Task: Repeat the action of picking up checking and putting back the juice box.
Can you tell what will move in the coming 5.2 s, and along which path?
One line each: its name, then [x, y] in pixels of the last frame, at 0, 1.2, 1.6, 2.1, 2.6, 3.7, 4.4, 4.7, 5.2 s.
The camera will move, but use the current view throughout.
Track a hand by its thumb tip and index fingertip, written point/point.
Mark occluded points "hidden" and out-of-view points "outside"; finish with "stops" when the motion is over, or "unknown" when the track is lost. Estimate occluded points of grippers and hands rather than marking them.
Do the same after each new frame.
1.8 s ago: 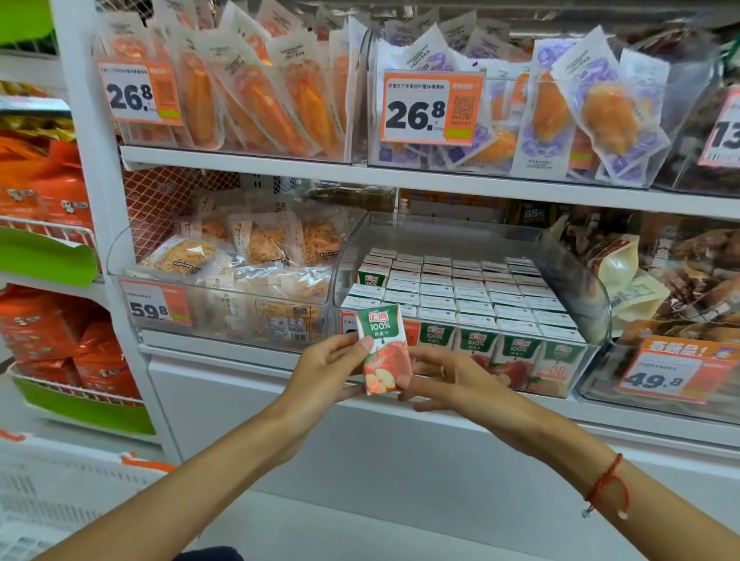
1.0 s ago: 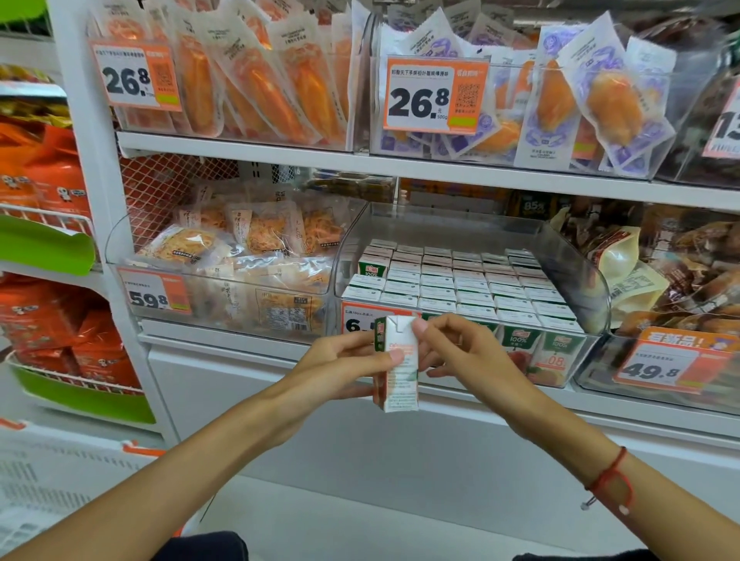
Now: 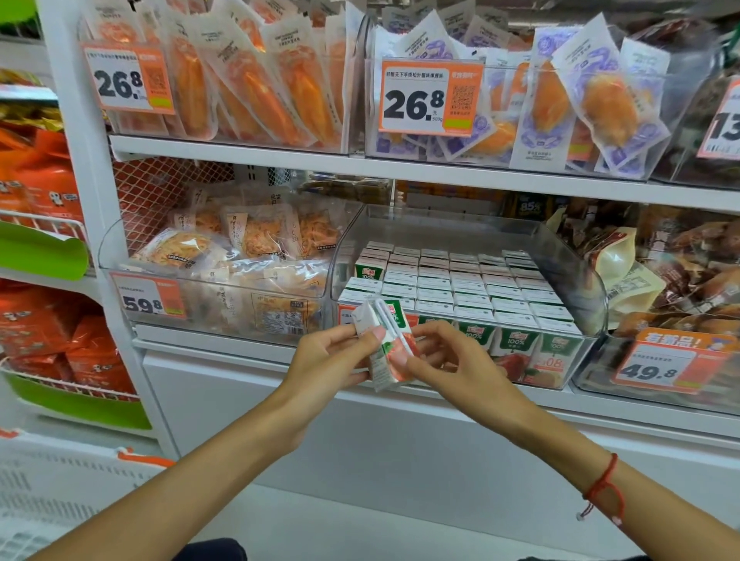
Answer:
green and white apple juice box: [386, 341] [385, 358] [393, 341] [375, 337] [386, 343] [386, 347] [388, 331] [384, 331] [410, 303]
left hand: [381, 330]/[389, 326] [398, 348]/[391, 321] [415, 378]/[395, 308] [399, 355]/[362, 305] [381, 332]/[376, 299] [373, 330]/[369, 319] [361, 298]/[383, 314] [382, 329]/[369, 294] [385, 302]/[382, 267]
right hand: [395, 359]/[400, 338] [400, 366]/[390, 338] [418, 332]/[406, 341] [384, 394]/[389, 316] [403, 346]/[396, 311] [413, 337]/[404, 338] [408, 356]/[401, 311] [387, 365]/[399, 283] [428, 301]/[424, 274]

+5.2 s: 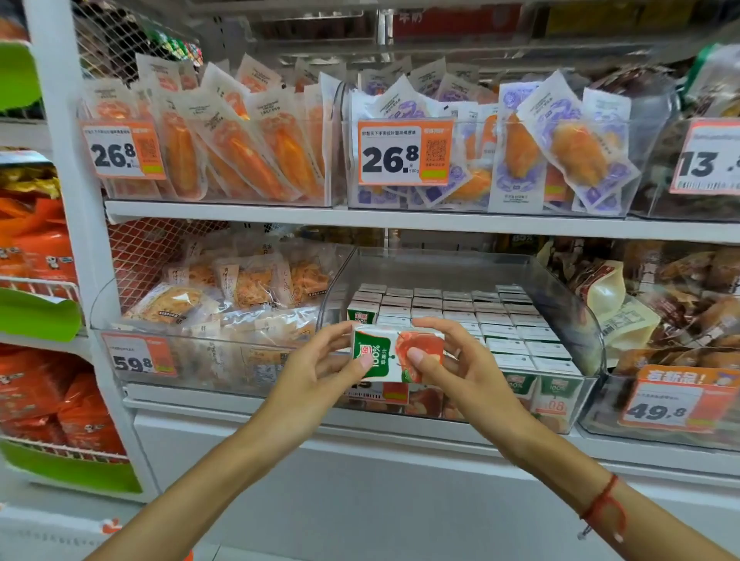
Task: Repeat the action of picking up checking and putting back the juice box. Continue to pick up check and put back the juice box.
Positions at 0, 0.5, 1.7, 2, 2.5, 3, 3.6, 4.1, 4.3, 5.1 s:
green and white apple juice box: [397, 355] [364, 302] [358, 319] stops
green and white apple juice box: [362, 312] [362, 312] [362, 312] [362, 312] [367, 308] [369, 308] [398, 303] [394, 437] [387, 418] [370, 419]
left hand: [370, 355]/[366, 319] [355, 300]/[375, 268] [326, 327]/[322, 300] [318, 344]/[316, 320] [317, 343]/[315, 316] [320, 343]/[315, 314] [319, 326]/[322, 304] [391, 406]/[403, 400] [376, 392]/[386, 394] [363, 385]/[369, 384]
right hand: [414, 353]/[410, 323] [423, 374]/[421, 340] [391, 334]/[389, 333] [356, 319]/[356, 309] [363, 308]/[357, 303] [360, 309]/[362, 302] [402, 269]/[392, 259] [399, 385]/[393, 376] [397, 376]/[383, 383] [372, 439]/[381, 403]

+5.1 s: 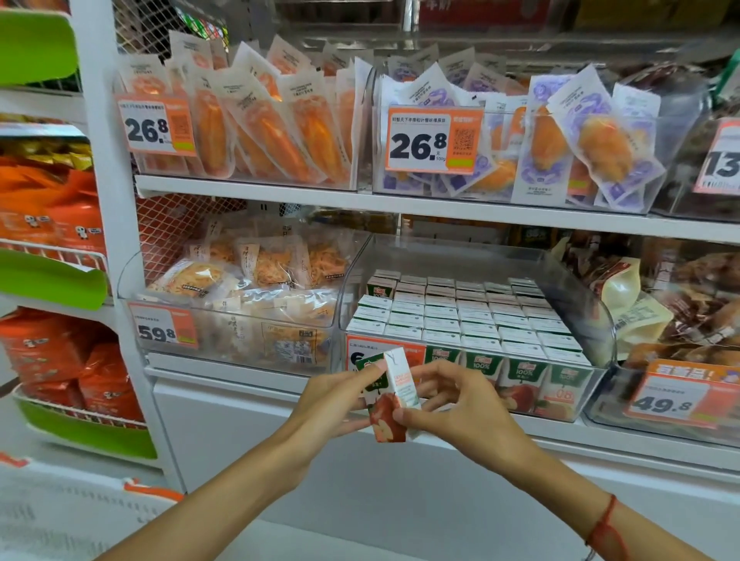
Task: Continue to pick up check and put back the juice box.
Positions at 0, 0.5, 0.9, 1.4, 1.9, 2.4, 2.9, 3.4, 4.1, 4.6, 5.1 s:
green and white apple juice box: [387, 394] [399, 407] [395, 373] [389, 378] [405, 381] [396, 399] [390, 380] [411, 369] [410, 383] [388, 378] [399, 386]
left hand: [383, 362]/[387, 362] [400, 369]/[402, 368] [378, 347]/[393, 350] [383, 361]/[389, 360] [390, 366]/[389, 354] [402, 371]/[402, 364] [377, 351]/[393, 353] [425, 406]/[413, 331] [425, 402]/[419, 347] [380, 342]/[383, 351] [390, 361]/[386, 383]
right hand: [390, 412]/[399, 379] [416, 380]/[410, 398] [397, 409]/[391, 376] [386, 414]/[403, 368] [419, 364]/[400, 370] [396, 396]/[404, 377] [407, 404]/[395, 374] [432, 403]/[413, 351] [434, 373]/[413, 339] [410, 401]/[393, 353] [430, 369]/[412, 376]

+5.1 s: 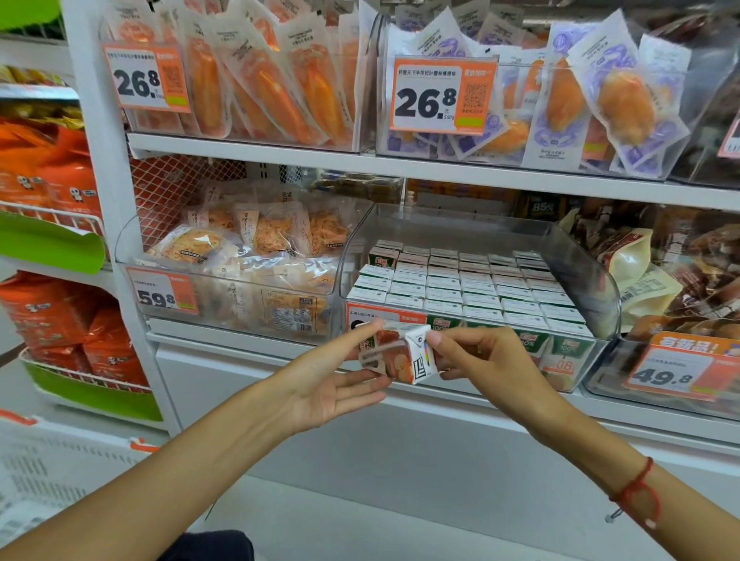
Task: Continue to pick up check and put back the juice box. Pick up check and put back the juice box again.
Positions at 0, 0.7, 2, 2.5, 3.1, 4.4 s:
green and white apple juice box: [399, 353] [423, 309] [377, 240] [380, 257] stops
green and white apple juice box: [383, 257] [383, 257] [383, 257] [383, 257] [383, 257] [383, 235]
left hand: [390, 327]/[386, 351] [416, 330]/[410, 307] [340, 294]/[336, 259] stops
right hand: [430, 336]/[412, 343] [416, 347]/[437, 295] [373, 251]/[376, 219] [378, 261]/[378, 245] [379, 264]/[375, 258] [390, 232]/[390, 212]

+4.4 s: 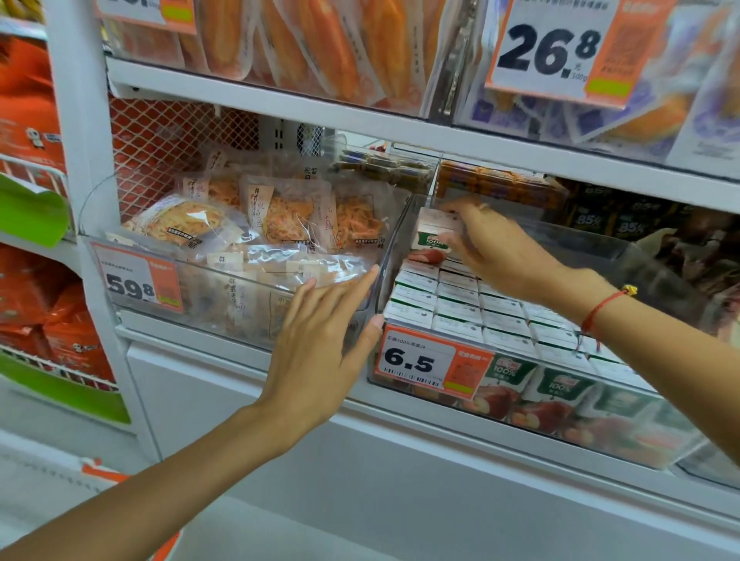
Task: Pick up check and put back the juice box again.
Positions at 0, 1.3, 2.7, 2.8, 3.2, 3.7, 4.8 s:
green and white apple juice box: [435, 236] [507, 459] [491, 405] [498, 412] [491, 408] [509, 429] [547, 423]
left hand: [382, 314]/[373, 264] [482, 421]/[480, 375] [460, 362]/[474, 362] [472, 372]/[486, 379] [466, 387]/[472, 361] [489, 393]/[471, 378] [497, 438]/[521, 356]
right hand: [442, 233]/[442, 207] [515, 404]/[494, 362] [473, 446]/[471, 401] [464, 449]/[489, 386] [496, 415]/[468, 386] [467, 467]/[499, 413] [591, 379]/[525, 386]

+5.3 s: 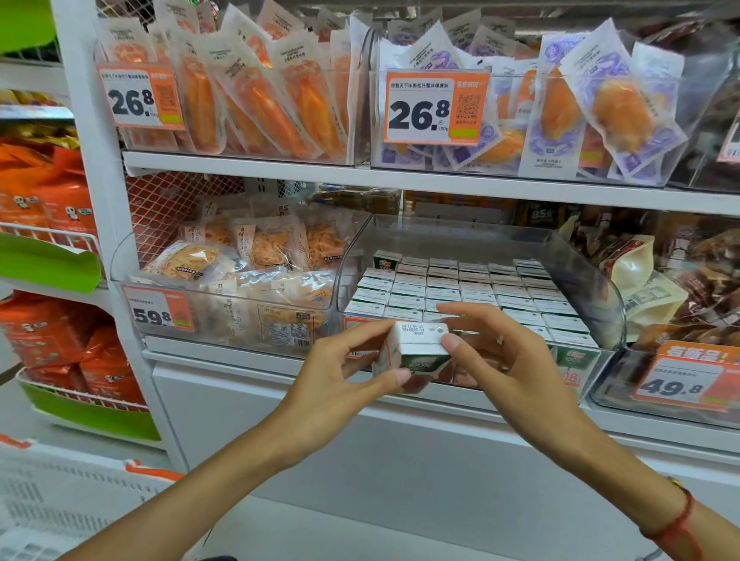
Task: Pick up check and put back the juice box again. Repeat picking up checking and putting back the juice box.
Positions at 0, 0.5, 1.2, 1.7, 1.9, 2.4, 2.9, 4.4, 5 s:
green and white apple juice box: [414, 352] [409, 356] [402, 369] [416, 355] [414, 356] [429, 244] [377, 243] [382, 265] [382, 265]
green and white apple juice box: [386, 260] [386, 260] [386, 260] [386, 260] [386, 260] [386, 260] hidden [391, 258] [413, 240]
left hand: [406, 376]/[408, 320] [395, 346]/[389, 314] [387, 343]/[381, 369] [410, 353]/[398, 302] [410, 361]/[401, 310] [352, 277]/[345, 239] [343, 290]/[341, 266] [341, 293]/[339, 267] [346, 278]/[344, 253]
right hand: [451, 341]/[436, 313] [427, 410]/[424, 299] [433, 352]/[416, 368] [415, 374]/[403, 336] [414, 373]/[403, 337] [418, 268]/[435, 226] [375, 252]/[379, 220] [385, 260]/[386, 255] [417, 234]/[417, 210]

